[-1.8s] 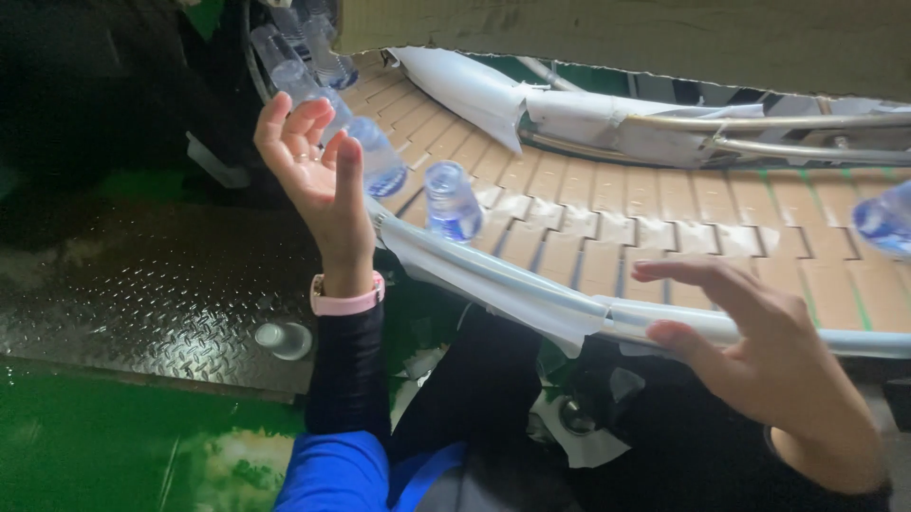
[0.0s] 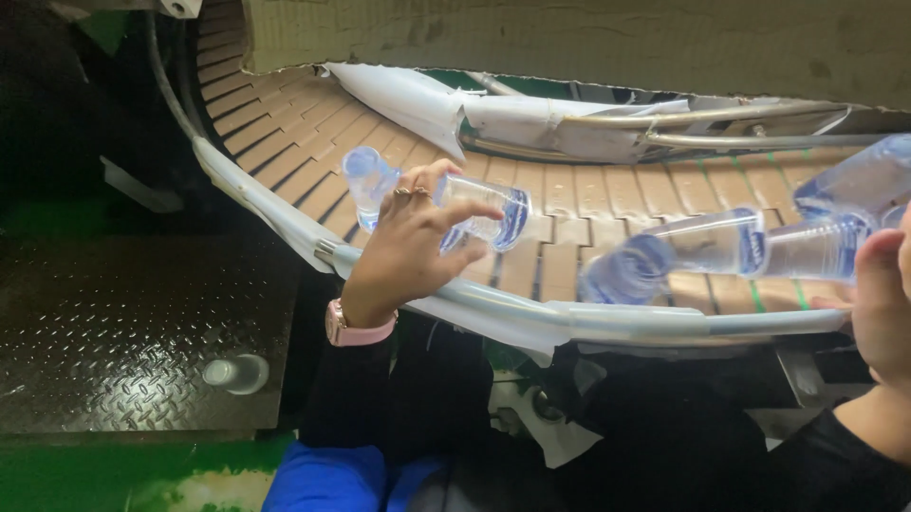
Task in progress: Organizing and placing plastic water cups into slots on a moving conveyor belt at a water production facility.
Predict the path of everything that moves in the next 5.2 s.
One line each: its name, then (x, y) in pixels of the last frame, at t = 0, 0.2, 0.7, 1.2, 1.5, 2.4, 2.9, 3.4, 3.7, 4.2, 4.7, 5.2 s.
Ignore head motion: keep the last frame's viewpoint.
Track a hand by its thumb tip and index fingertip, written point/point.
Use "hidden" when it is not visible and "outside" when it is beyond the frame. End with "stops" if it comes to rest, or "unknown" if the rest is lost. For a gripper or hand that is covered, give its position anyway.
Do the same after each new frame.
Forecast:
clear plastic water cup: (484, 212) (486, 193) (566, 189) hidden hidden hidden hidden hidden hidden hidden hidden hidden
clear plastic water cup: hidden hidden hidden hidden hidden hidden hidden (488, 252) (572, 261) (485, 193) hidden hidden
clear plastic water cup: hidden hidden hidden hidden hidden hidden hidden hidden hidden hidden (525, 218) (566, 188)
clear plastic water cup: hidden hidden hidden hidden hidden hidden hidden hidden hidden hidden (655, 188) (708, 197)
left hand: (487, 254)/(502, 219) (479, 225)/(482, 179) (466, 223)/(436, 171) (459, 211)/(426, 161) (491, 255)/(480, 221) (558, 328)/(588, 273) (496, 245)/(481, 223) (498, 266)/(475, 213) (543, 278)/(533, 232) (470, 212)/(456, 167) (572, 221)/(587, 151) (539, 198)/(568, 147)
right hand: (873, 231)/outside (802, 230)/(841, 202) (695, 270)/(703, 209) (836, 216)/(810, 214) (780, 277)/(796, 227) (783, 240)/(795, 235) (870, 245)/(838, 264) (825, 277)/(864, 205) (678, 293)/(696, 223) (712, 215)/(757, 151) (699, 241)/(709, 154) (725, 213)/(745, 178)

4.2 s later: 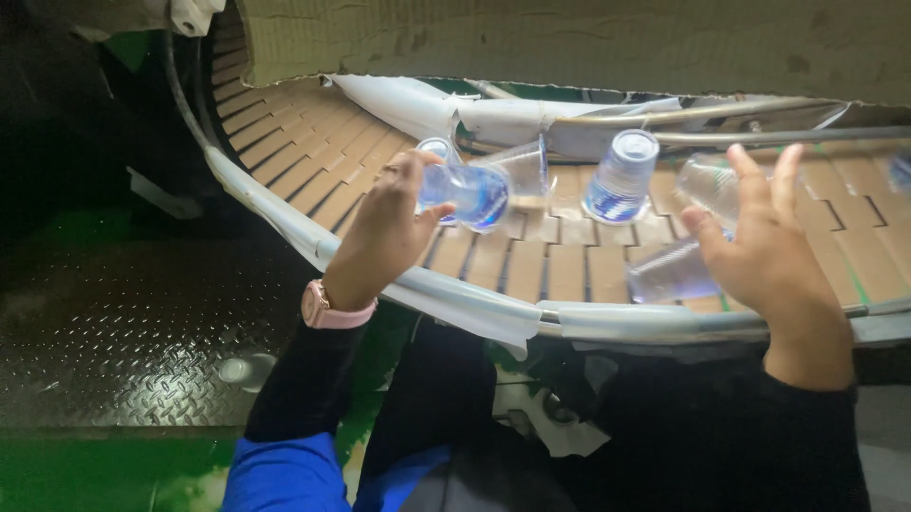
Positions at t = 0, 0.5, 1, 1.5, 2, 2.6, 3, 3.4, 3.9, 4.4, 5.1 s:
clear plastic water cup: hidden (509, 218) (552, 188) (533, 168) hidden hidden hidden hidden hidden hidden hidden
clear plastic water cup: hidden (635, 187) (689, 194) (727, 168) hidden hidden hidden hidden hidden hidden hidden
clear plastic water cup: hidden hidden (494, 212) (413, 193) (534, 209) hidden hidden hidden hidden hidden hidden
clear plastic water cup: hidden hidden hidden hidden hidden hidden hidden (446, 261) (565, 264) (423, 187) (503, 171)
clear plastic water cup: hidden hidden hidden hidden hidden hidden hidden hidden (773, 278) (669, 227) (768, 211)
left hand: (453, 213)/(439, 170) (554, 220)/(567, 152) (526, 199)/(553, 148) (442, 207)/(447, 139) (404, 232)/(448, 202) (578, 214)/(600, 127) (459, 231)/(461, 156) (457, 271)/(467, 223) (549, 278)/(558, 242) (434, 185)/(425, 134) (578, 182)/(607, 171)
right hand: (687, 212)/(733, 148) (678, 238)/(687, 152) (704, 210)/(727, 176) (712, 260)/(735, 188) (592, 301)/(584, 243) (824, 165)/(843, 105) (752, 283)/(737, 241) unknown

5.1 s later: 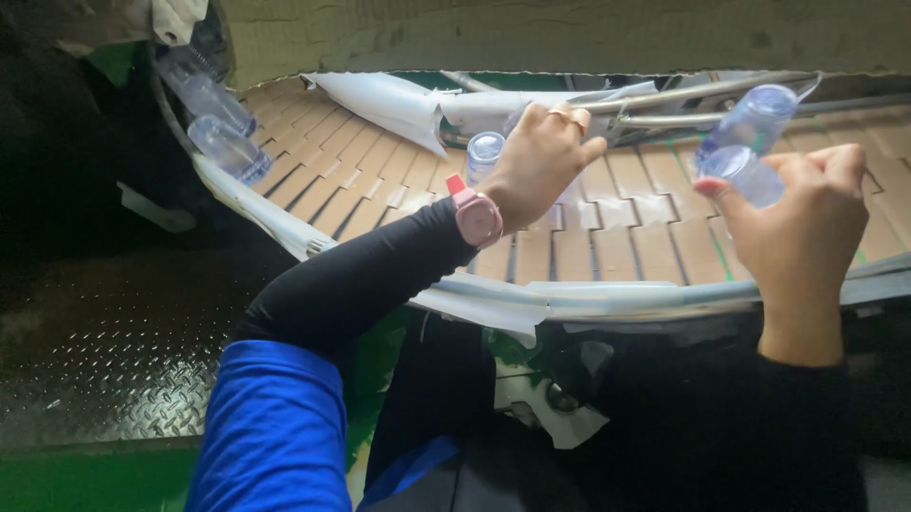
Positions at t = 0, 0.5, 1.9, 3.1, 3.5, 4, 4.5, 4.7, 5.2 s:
clear plastic water cup: (742, 178) (736, 153) hidden hidden hidden hidden hidden hidden hidden
clear plastic water cup: hidden hidden hidden (814, 208) (796, 177) (597, 198) (551, 142) stops
left hand: (559, 163)/(586, 149) (553, 189)/(585, 122) (436, 238)/(433, 174) (491, 260)/(526, 192) (563, 235)/(602, 168) (562, 250)/(618, 148) (451, 247)/(443, 142) (462, 235)/(460, 215) (662, 203)/(669, 202)
right hand: (694, 190)/(773, 164) (794, 163)/(824, 127) (753, 219)/(758, 194) (637, 223)/(685, 207) (747, 195)/(789, 121) (613, 207)/(632, 168) (677, 249)/(669, 223) (633, 289)/(617, 270) unknown

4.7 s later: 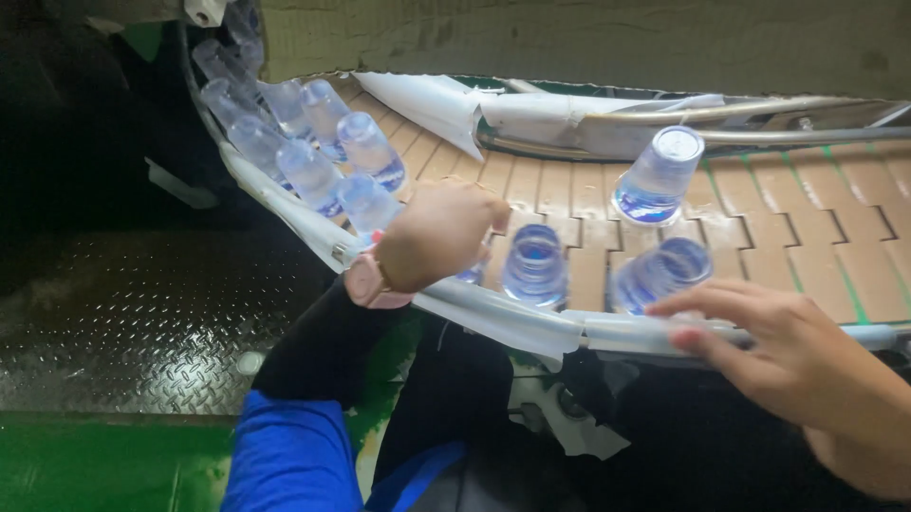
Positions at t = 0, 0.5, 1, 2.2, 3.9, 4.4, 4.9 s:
left hand: (502, 251)/(500, 228) (727, 231)/(734, 230) (665, 266)/(730, 162) (510, 171)/(510, 119) (668, 238)/(673, 212) (640, 238)/(643, 205) (575, 242)/(582, 201)

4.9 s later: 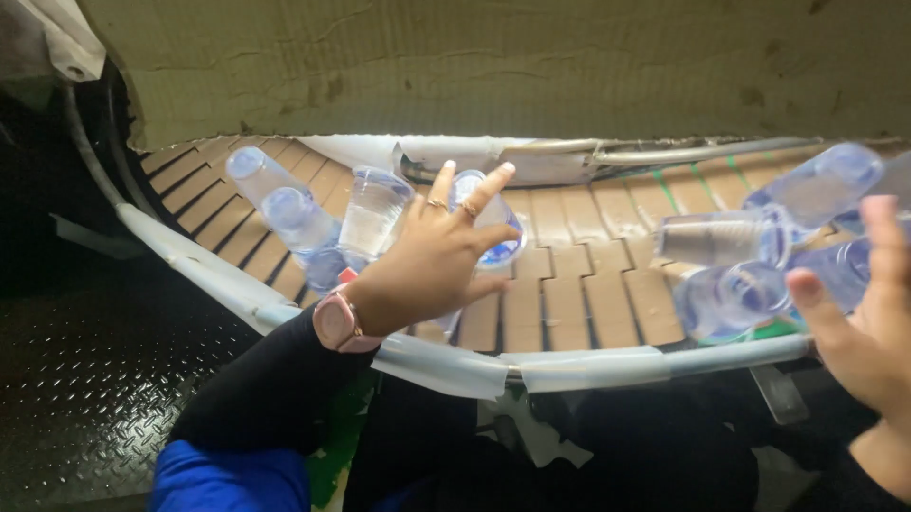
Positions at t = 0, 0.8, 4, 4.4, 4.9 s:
clear plastic water cup: hidden hidden (432, 329) (419, 388) (565, 217)
left hand: (509, 286)/(512, 241) (490, 255)/(468, 227) (431, 352)/(410, 298) (413, 401)/(407, 336) (493, 325)/(495, 229)
right hand: (798, 274)/(881, 203) (610, 279)/(658, 224) (750, 305)/(839, 235) (802, 231)/(819, 203) (743, 265)/(765, 225)

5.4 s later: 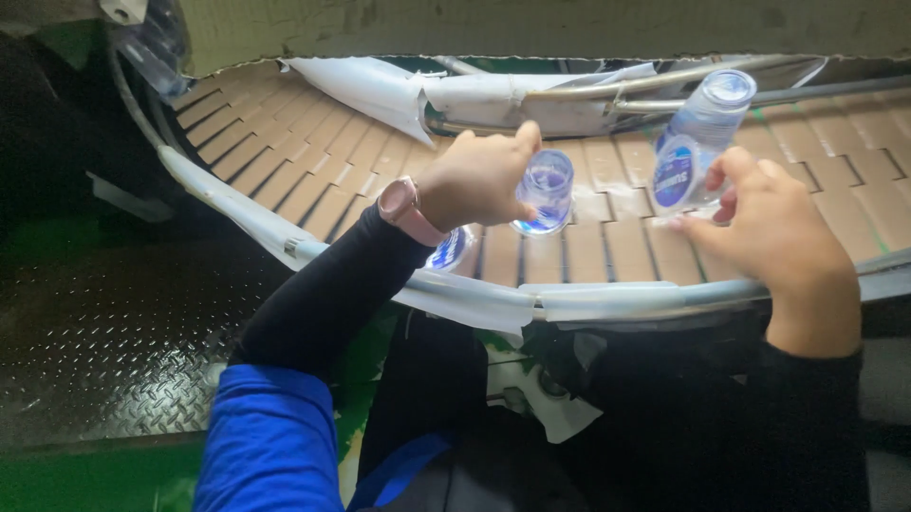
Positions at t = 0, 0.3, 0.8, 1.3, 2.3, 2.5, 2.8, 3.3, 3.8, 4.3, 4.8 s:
clear plastic water cup: (544, 192) (593, 142) hidden hidden hidden hidden hidden hidden hidden hidden hidden
clear plastic water cup: (689, 175) (673, 151) hidden hidden hidden hidden hidden hidden hidden hidden hidden
clear plastic water cup: hidden hidden hidden hidden (507, 218) (481, 149) (569, 120) (569, 120) (569, 120) hidden hidden
clear plastic water cup: hidden hidden hidden hidden hidden hidden (435, 171) (500, 148) (500, 148) (500, 148) hidden
clear plastic water cup: hidden hidden hidden hidden hidden (358, 163) (358, 163) (414, 183) (408, 135) (408, 135) hidden
clear plastic water cup: hidden hidden hidden hidden hidden hidden (749, 214) (718, 227) (594, 249) hidden hidden
clear plastic water cup: hidden hidden hidden hidden hidden hidden hidden (632, 243) (499, 250) (585, 236) hidden
clear plastic water cup: hidden hidden hidden hidden hidden hidden hidden hidden hidden (785, 243) (599, 212)
left hand: (526, 207)/(547, 152) (507, 255)/(510, 166) (519, 234)/(549, 195) (423, 219)/(431, 147) (471, 223)/(482, 187) (441, 185)/(432, 152) (423, 181)/(421, 146) (411, 173)/(403, 140) (492, 268)/(491, 200) (481, 245)/(489, 140) (595, 225)/(589, 166)
right hand: (674, 221)/(706, 193) (641, 223)/(657, 146) (651, 214)/(672, 143) (766, 265)/(755, 246) (831, 235)/(862, 207) outside/(851, 165) (900, 151)/(879, 120) (691, 259)/(696, 200) (605, 276)/(597, 228) (781, 192)/(844, 173) (607, 227)/(618, 189)

